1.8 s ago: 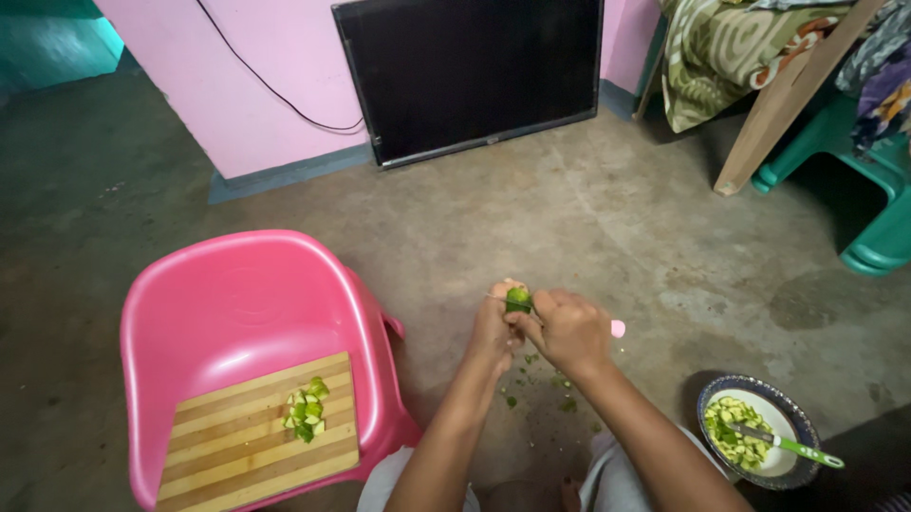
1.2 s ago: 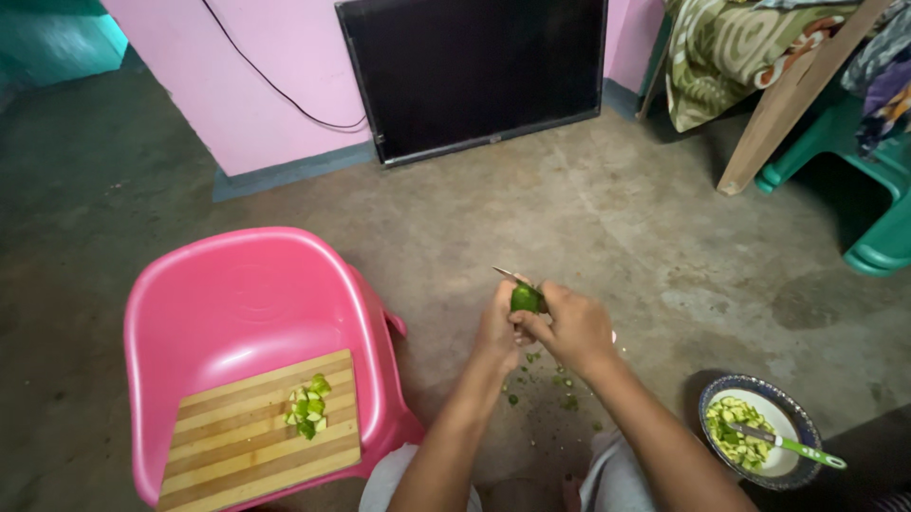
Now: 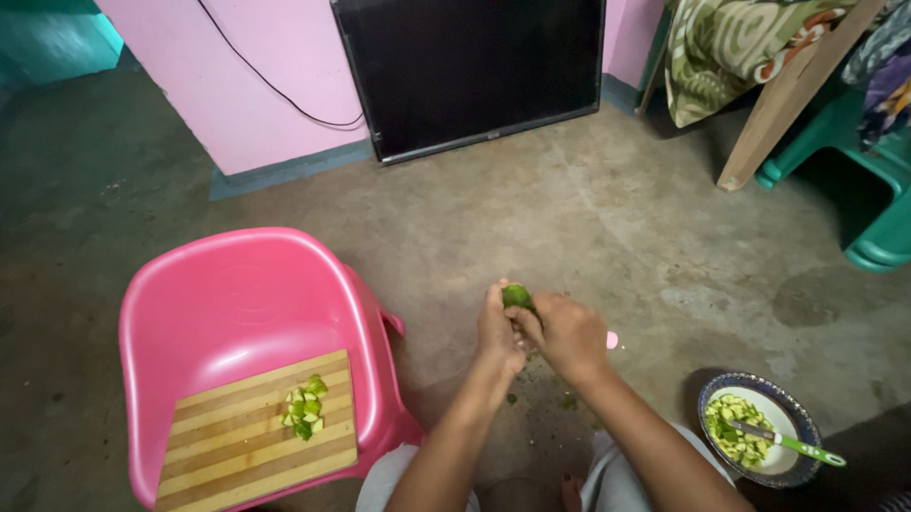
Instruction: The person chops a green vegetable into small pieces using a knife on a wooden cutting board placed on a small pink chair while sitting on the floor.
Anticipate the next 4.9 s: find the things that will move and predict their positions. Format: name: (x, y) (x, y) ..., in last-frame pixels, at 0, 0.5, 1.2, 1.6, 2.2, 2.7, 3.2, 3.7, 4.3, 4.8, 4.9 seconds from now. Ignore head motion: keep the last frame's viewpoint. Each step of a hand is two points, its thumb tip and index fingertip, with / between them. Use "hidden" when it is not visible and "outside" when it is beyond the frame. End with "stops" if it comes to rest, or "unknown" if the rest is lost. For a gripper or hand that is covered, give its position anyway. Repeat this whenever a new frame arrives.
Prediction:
knife with pink handle: (541, 316) (529, 315) (548, 290) (540, 294) (538, 296) (529, 310) (536, 308) (533, 302) (534, 304) (533, 303) (533, 315)
left hand: (498, 282)/(509, 307) (499, 281)/(506, 309) (498, 270)/(522, 286) (506, 276)/(522, 287) (511, 281)/(525, 294) (501, 282)/(508, 303) (504, 282)/(511, 300) (503, 278)/(513, 300) (502, 277)/(518, 292) stops
right hand: (509, 312)/(529, 310) (508, 315)/(532, 317) (525, 300)/(538, 302) (513, 311)/(541, 312) (508, 317)/(541, 314) (509, 309)/(530, 321) (505, 311)/(531, 314) (507, 309)/(537, 315) (507, 313)/(534, 315) stops

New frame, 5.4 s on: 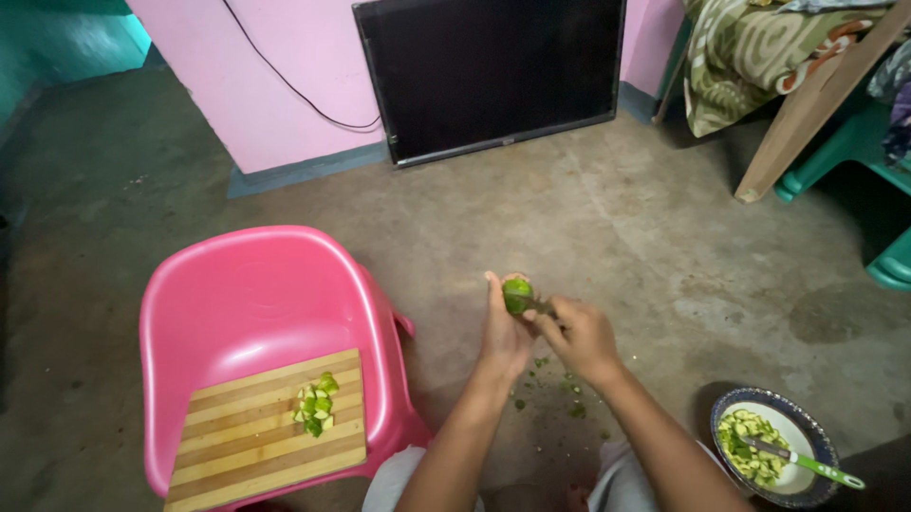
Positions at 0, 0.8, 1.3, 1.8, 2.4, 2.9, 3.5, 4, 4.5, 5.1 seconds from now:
small green gourd: (517, 294) (538, 302) (529, 302) (547, 301) (535, 304) (542, 304) (542, 307) (543, 313) (543, 318) (535, 310)
knife with pink handle: (545, 307) (559, 298) (548, 303) (564, 294) (548, 306) (555, 300) (559, 313) (558, 313) (558, 315) (551, 323)
left hand: (489, 275)/(523, 284) (521, 275)/(548, 295) (514, 281)/(531, 290) (533, 280)/(541, 292) (521, 288)/(522, 301) (526, 284)/(527, 299) (530, 285)/(527, 300) (531, 293)/(535, 301) (533, 297)/(535, 307) (523, 291)/(524, 302)
right hand: (529, 315)/(548, 318) (529, 319)/(559, 312) (520, 318)/(553, 317) (529, 318)/(565, 316) (526, 311)/(549, 322) (525, 315)/(559, 321) (527, 319)/(561, 323) (524, 328)/(562, 328) (523, 333)/(563, 330) (522, 326)/(552, 329)

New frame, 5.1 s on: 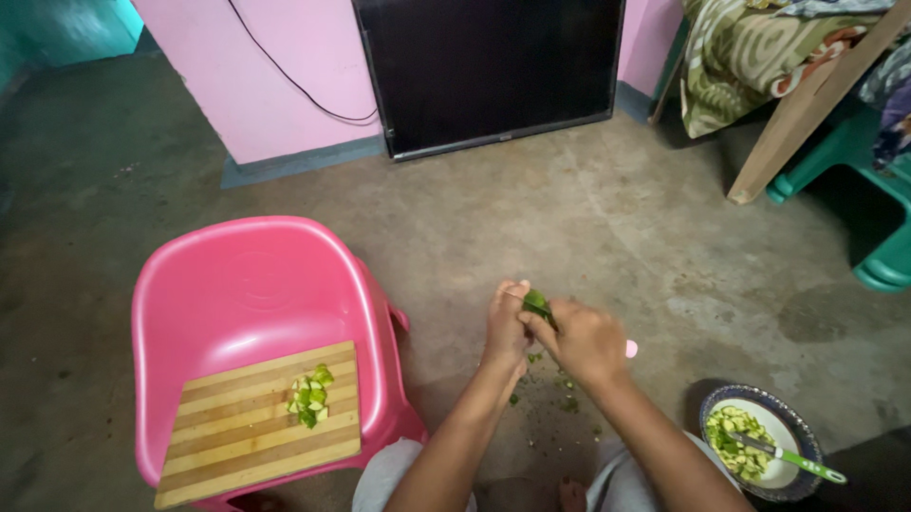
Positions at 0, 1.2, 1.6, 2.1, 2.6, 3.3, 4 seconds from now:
small green gourd: (535, 303) (532, 294) (525, 293) (531, 298) (531, 294) (520, 292) (530, 302)
knife with pink handle: (551, 316) (551, 290) (543, 309) (547, 296) (552, 294) (559, 301) (563, 295)
left hand: (523, 284)/(524, 295) (518, 274)/(537, 284) (511, 276)/(528, 286) (513, 279)/(535, 288) (516, 276)/(534, 287) (505, 275)/(518, 279) (499, 275)/(537, 301)
right hand: (522, 318)/(552, 322) (518, 313)/(553, 315) (521, 310)/(550, 319) (520, 312)/(544, 304) (525, 310)/(553, 312) (555, 310)/(564, 309) (531, 325)/(540, 298)

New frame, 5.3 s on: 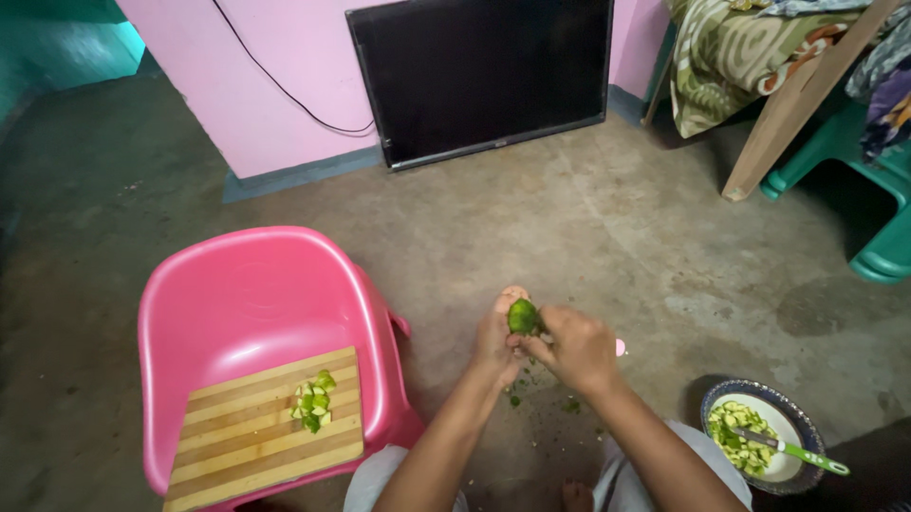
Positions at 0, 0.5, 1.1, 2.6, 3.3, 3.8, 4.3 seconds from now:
small green gourd: (522, 317) (514, 315) (518, 312) (512, 309) (504, 314) (506, 330) (505, 327)
knife with pink handle: (544, 326) (537, 329) (531, 331) (530, 324) (534, 315) (527, 321) (525, 331)
left hand: (514, 296)/(522, 302) (503, 294)/(513, 303) (509, 294)/(512, 316) (494, 290)/(511, 307) (482, 292)/(510, 304) (500, 308)/(515, 318) (497, 306)/(508, 312)
right hand: (511, 341)/(546, 327) (503, 339)/(541, 329) (512, 332)/(534, 334) (508, 328)/(531, 329) (507, 335)/(539, 330) (494, 359)/(534, 335) (493, 351)/(528, 339)

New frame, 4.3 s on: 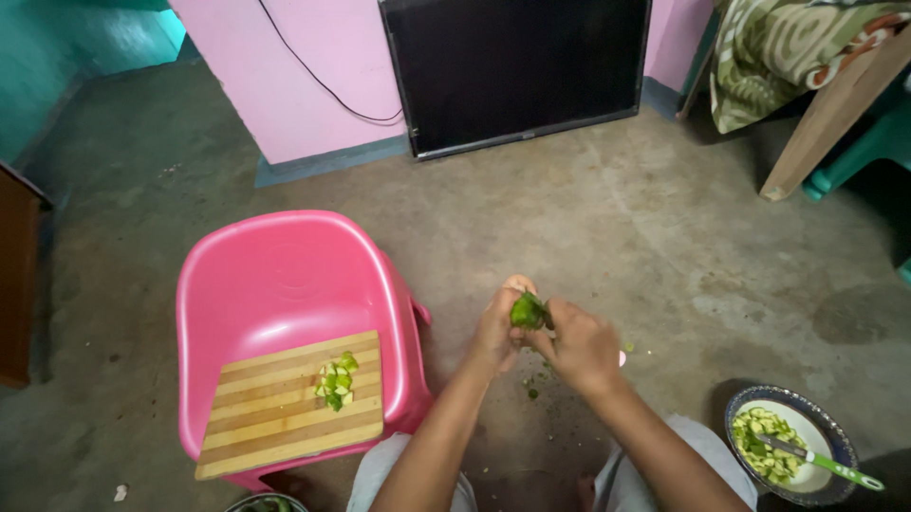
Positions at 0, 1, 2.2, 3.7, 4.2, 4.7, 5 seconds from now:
knife with pink handle: (548, 316) (549, 318) (555, 313) (566, 299) (565, 319) (556, 329) (552, 328)
right hand: (515, 334)/(550, 324) (524, 319)/(548, 323) (522, 325)/(557, 323) (543, 319)/(559, 313) (540, 338)/(567, 332) (529, 339)/(559, 332) (530, 330)/(550, 328)

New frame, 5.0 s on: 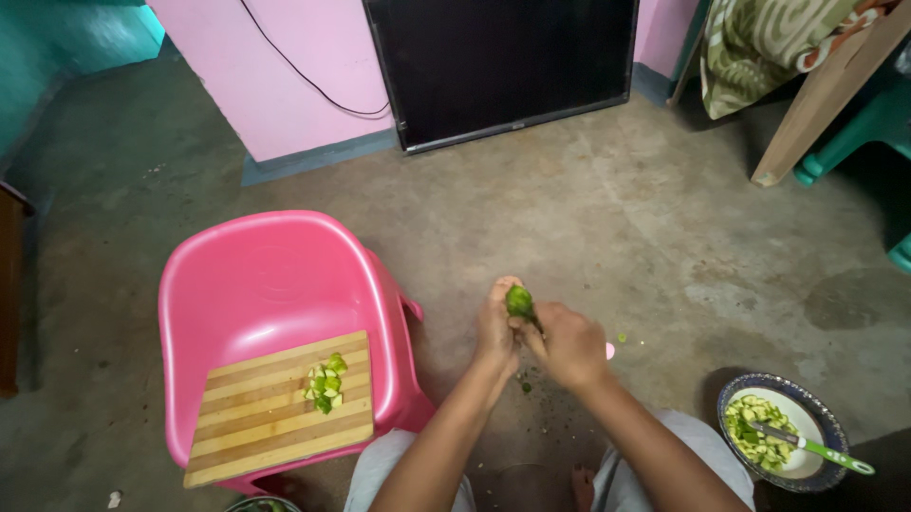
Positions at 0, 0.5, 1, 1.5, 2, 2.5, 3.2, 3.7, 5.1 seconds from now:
small green gourd: (518, 302) (513, 296) (526, 299) (526, 290) (525, 290) (500, 279) (514, 295) (512, 292) (521, 298)
knife with pink handle: (537, 321) (527, 314) (546, 299) (540, 296) (542, 296) (556, 283) (536, 299) (534, 310) (543, 295)
left hand: (506, 282)/(517, 290) (499, 282)/(513, 290) (512, 277)/(524, 286) (507, 281)/(526, 281) (506, 283)/(523, 278) (483, 264)/(501, 276) (505, 274)/(525, 288) (497, 274)/(512, 295) (509, 275)/(530, 281)
right hand: (515, 324)/(535, 321) (514, 316)/(532, 319) (527, 306)/(545, 308) (522, 297)/(546, 311) (521, 299)/(546, 310) (548, 306)/(557, 299) (509, 314)/(541, 308) (516, 312)/(532, 306) (515, 317)/(547, 306)

